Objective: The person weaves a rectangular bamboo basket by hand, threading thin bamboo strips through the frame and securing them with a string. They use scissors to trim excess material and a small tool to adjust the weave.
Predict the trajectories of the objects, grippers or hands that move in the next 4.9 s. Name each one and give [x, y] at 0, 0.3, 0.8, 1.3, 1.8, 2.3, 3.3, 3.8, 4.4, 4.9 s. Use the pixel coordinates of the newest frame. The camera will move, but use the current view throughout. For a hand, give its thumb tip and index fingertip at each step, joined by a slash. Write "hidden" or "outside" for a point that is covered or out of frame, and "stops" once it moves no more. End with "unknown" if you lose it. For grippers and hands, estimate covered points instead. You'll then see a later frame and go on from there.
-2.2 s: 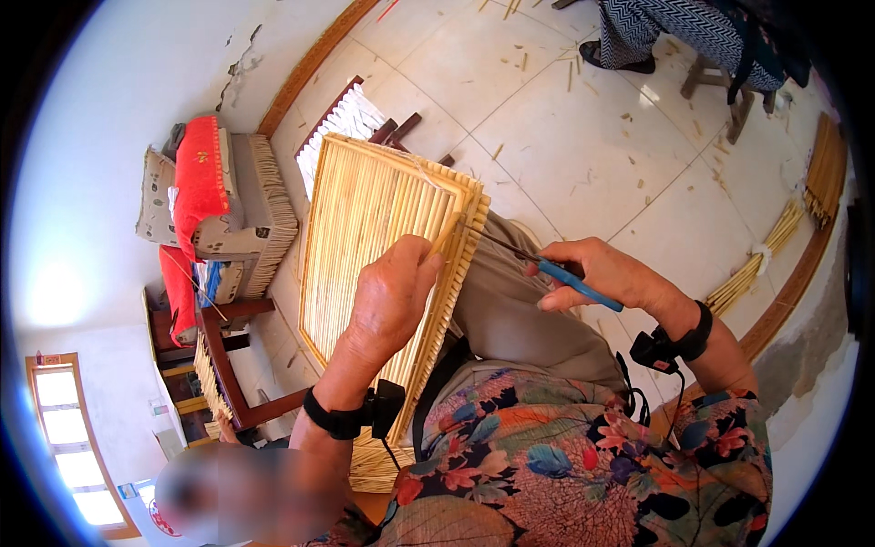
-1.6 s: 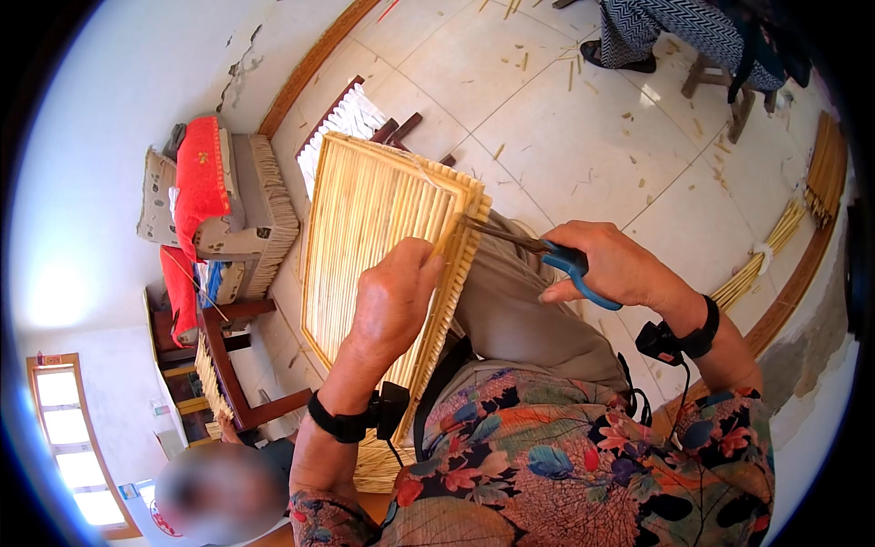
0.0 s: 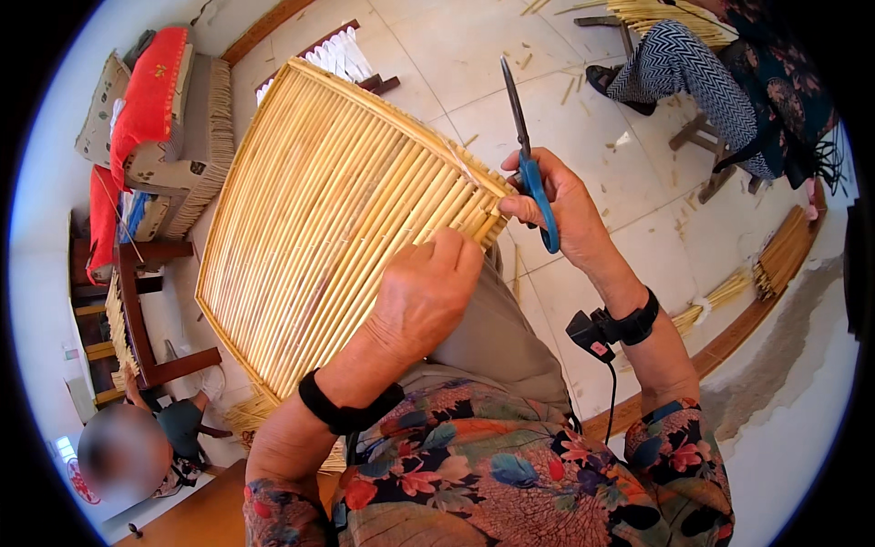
rectangular woven bamboo tray: [335, 219] [341, 220] [345, 221] [356, 213] [356, 214] [352, 217] [334, 217] [328, 217] [334, 227] [344, 218]
blue-handled scissors: [526, 157] [523, 157] [548, 258] [536, 263] [524, 253] [519, 251] [541, 263] [547, 270] [568, 280] [562, 283]
long thin bamboo strip: hidden hidden hidden hidden [405, 237] [405, 242] [447, 247] [454, 246] [353, 362] [360, 358]
left hand: [452, 268]/[460, 256] [449, 263]/[456, 255] [450, 253]/[444, 250] [438, 250]/[435, 245] [426, 241]/[423, 234] [424, 249]/[425, 240] [435, 270]/[440, 262] [439, 275]/[443, 260] [439, 339]/[434, 302] [428, 331]/[426, 283]
right hand: [497, 205]/[503, 168] [494, 201]/[500, 167] [539, 303]/[540, 267] [528, 310]/[540, 274] [522, 305]/[532, 263] [519, 301]/[526, 262] [542, 300]/[552, 276] [547, 309]/[560, 280] [555, 297]/[575, 283] [554, 302]/[572, 279]

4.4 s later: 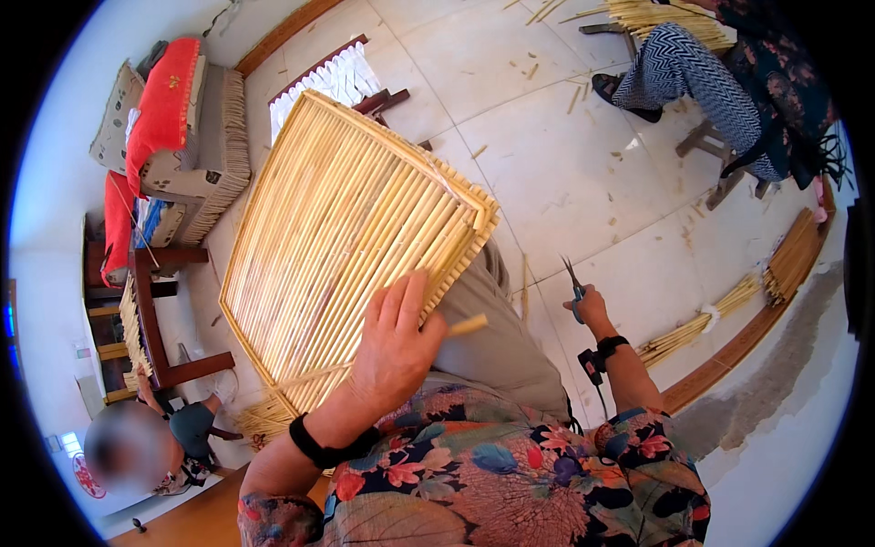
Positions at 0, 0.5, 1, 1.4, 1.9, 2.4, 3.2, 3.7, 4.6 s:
rectangular woven bamboo tray: [342, 235] [350, 227] [342, 249] [318, 261] [286, 294] [282, 301] [302, 302] [306, 286] [328, 276]
blue-handled scissors: [576, 287] [570, 290] [555, 299] [555, 299] [555, 299] [555, 299] [555, 299] [555, 299] hidden
long thin bamboo strip: [358, 362] [366, 355] [359, 373] [392, 388] [564, 223] [403, 108] [231, 223] stops
left hand: [440, 342]/[435, 306] [429, 334]/[426, 288] [430, 324]/[428, 257] [427, 301]/[424, 242] [371, 306]/[370, 260] [337, 353]/[337, 317] [342, 359]/[346, 334] [348, 352]/[353, 327] [415, 358]/[413, 331]
right hand: [562, 304]/[582, 290] [562, 309]/[580, 287] [532, 291]/[531, 277] [483, 364]/[465, 355] [671, 257]/[668, 245] [588, 192]/[575, 152] [462, 347]/[438, 323] [477, 334]/[447, 314] [496, 334]/[467, 324]

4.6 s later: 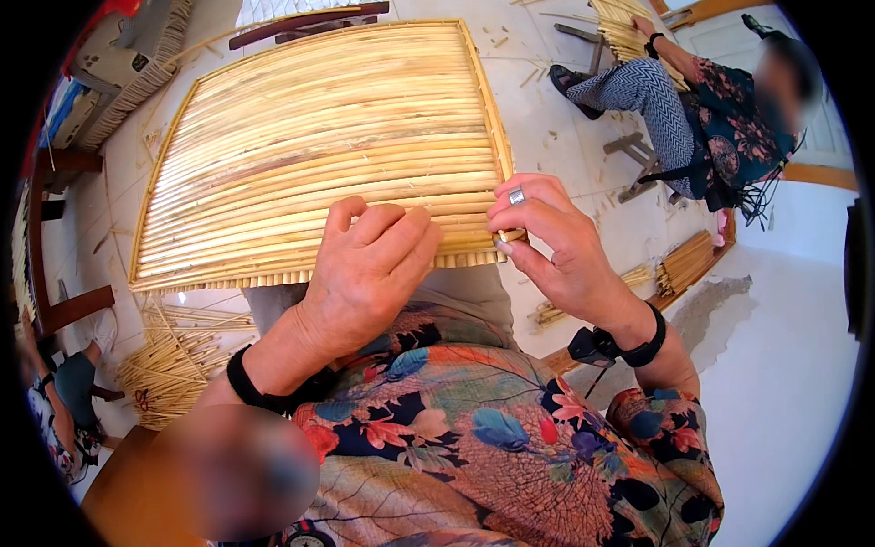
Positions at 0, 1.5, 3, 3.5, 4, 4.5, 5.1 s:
rectangular woven bamboo tray: [325, 150] [295, 125] [297, 125] [294, 127] [300, 119] [300, 119] [291, 128]
left hand: [415, 265]/[432, 228] [429, 222]/[426, 207] [429, 216]/[436, 200] [432, 219]/[438, 197] [431, 213]/[440, 200] [428, 214]/[436, 202] [433, 215]/[436, 193]
right hand: [512, 244]/[498, 226] [451, 218]/[432, 188] [455, 214]/[456, 199] [454, 211]/[452, 200] [459, 213]/[454, 185] [451, 213]/[444, 189] [459, 216]/[448, 197]

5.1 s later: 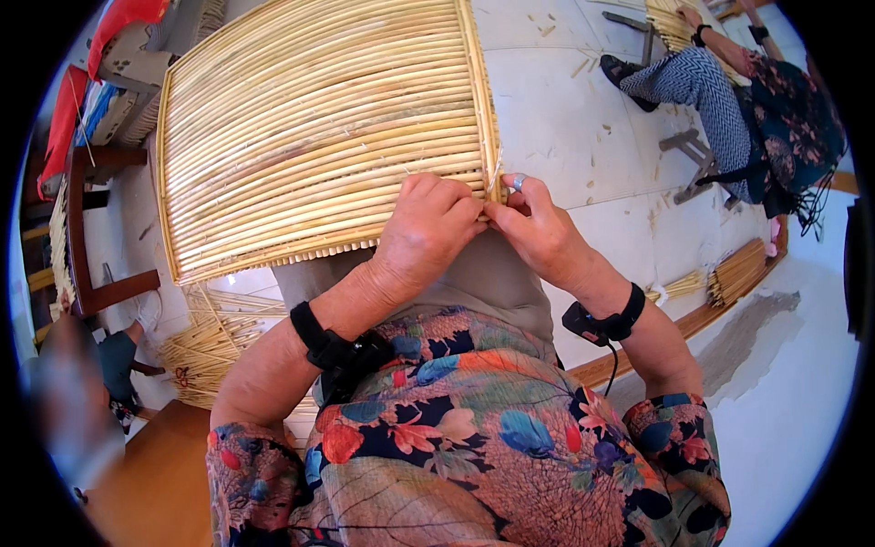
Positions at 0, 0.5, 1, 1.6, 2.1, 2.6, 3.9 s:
rectangular woven bamboo tray: [323, 134] [316, 140] [318, 142] [314, 142] [310, 125] [318, 121] [322, 115]
left hand: [473, 225]/[476, 204] [447, 231]/[461, 206] [445, 223]/[462, 200] [457, 214]/[468, 191] [473, 196]/[475, 173] [467, 193]/[471, 184] [463, 192]/[471, 176]
right hand: [502, 225]/[490, 206] [510, 220]/[493, 201] [504, 210]/[495, 191] [495, 197]/[488, 180] [489, 189]/[486, 157] [499, 196]/[495, 158] [488, 194]/[495, 171]

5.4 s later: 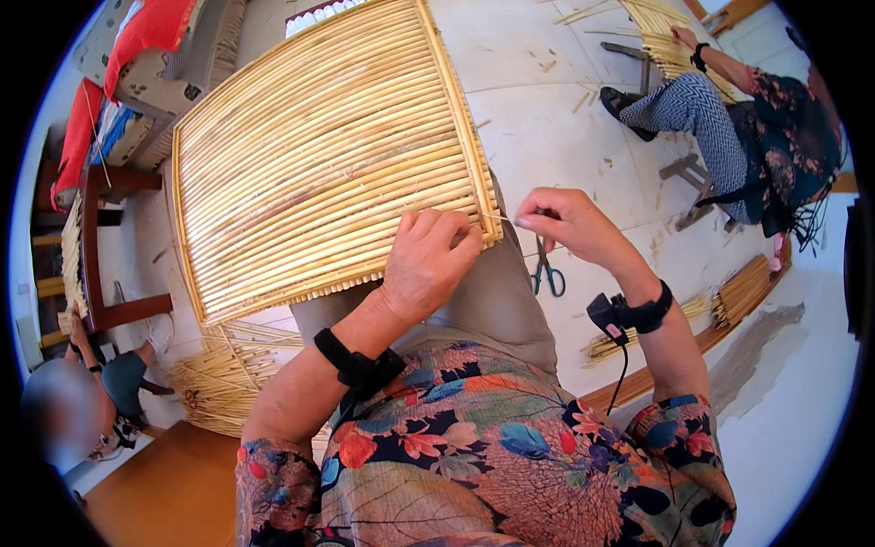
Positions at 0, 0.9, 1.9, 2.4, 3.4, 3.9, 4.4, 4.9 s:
rectangular woven bamboo tray: [328, 161] [315, 184] [324, 196] [325, 198] [324, 193] [316, 189] [314, 195] [307, 195]
needle with white string: [511, 220] [574, 141] [495, 216] [498, 217] [488, 209] [490, 205] [489, 203] [482, 204]
left hand: [465, 248]/[477, 234] [474, 252]/[483, 230] [474, 264]/[481, 244] [475, 267]/[481, 247] [479, 259]/[480, 247] [479, 256]/[485, 233] [466, 260]/[476, 222] [444, 261]/[452, 226]
right hand: [519, 223]/[519, 223] [581, 142]/[584, 135] [525, 219]/[516, 213] [534, 224]/[524, 217] [522, 217]/[516, 216] [526, 207]/[521, 206] [520, 199]/[519, 197] [511, 185]/[505, 185]

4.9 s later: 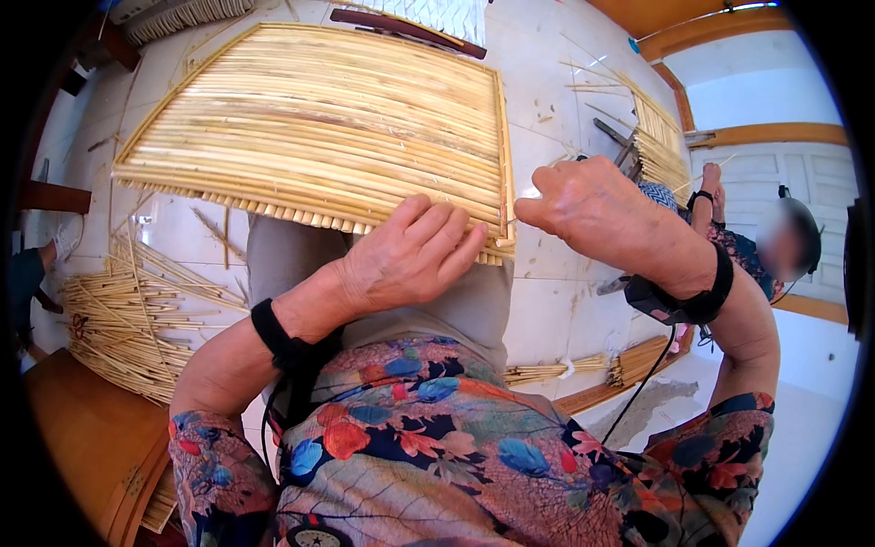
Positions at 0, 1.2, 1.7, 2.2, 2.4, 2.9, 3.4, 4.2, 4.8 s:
rectangular woven bamboo tray: [335, 126] [338, 186] [311, 206] [281, 217] [274, 226] [266, 237] [284, 225] [288, 222] [365, 35]
needle with white string: [514, 216] [534, 203] [465, 211] [419, 231] [409, 235] [397, 242] [374, 248] [341, 257] outside
left hand: [448, 255]/[475, 224] [431, 274]/[449, 188] [381, 262]/[398, 190] [352, 294]/[364, 212] [349, 302]/[358, 222] [339, 304]/[351, 232] [353, 285]/[367, 208] [353, 240]/[352, 161] outside
right hand: [549, 212]/[543, 209] [573, 214]/[551, 206] [520, 200]/[481, 196] [482, 232]/[435, 229] [470, 242]/[422, 240] [451, 256]/[409, 253] [455, 290]/[387, 182] [398, 235]/[326, 135] [612, 42]/outside

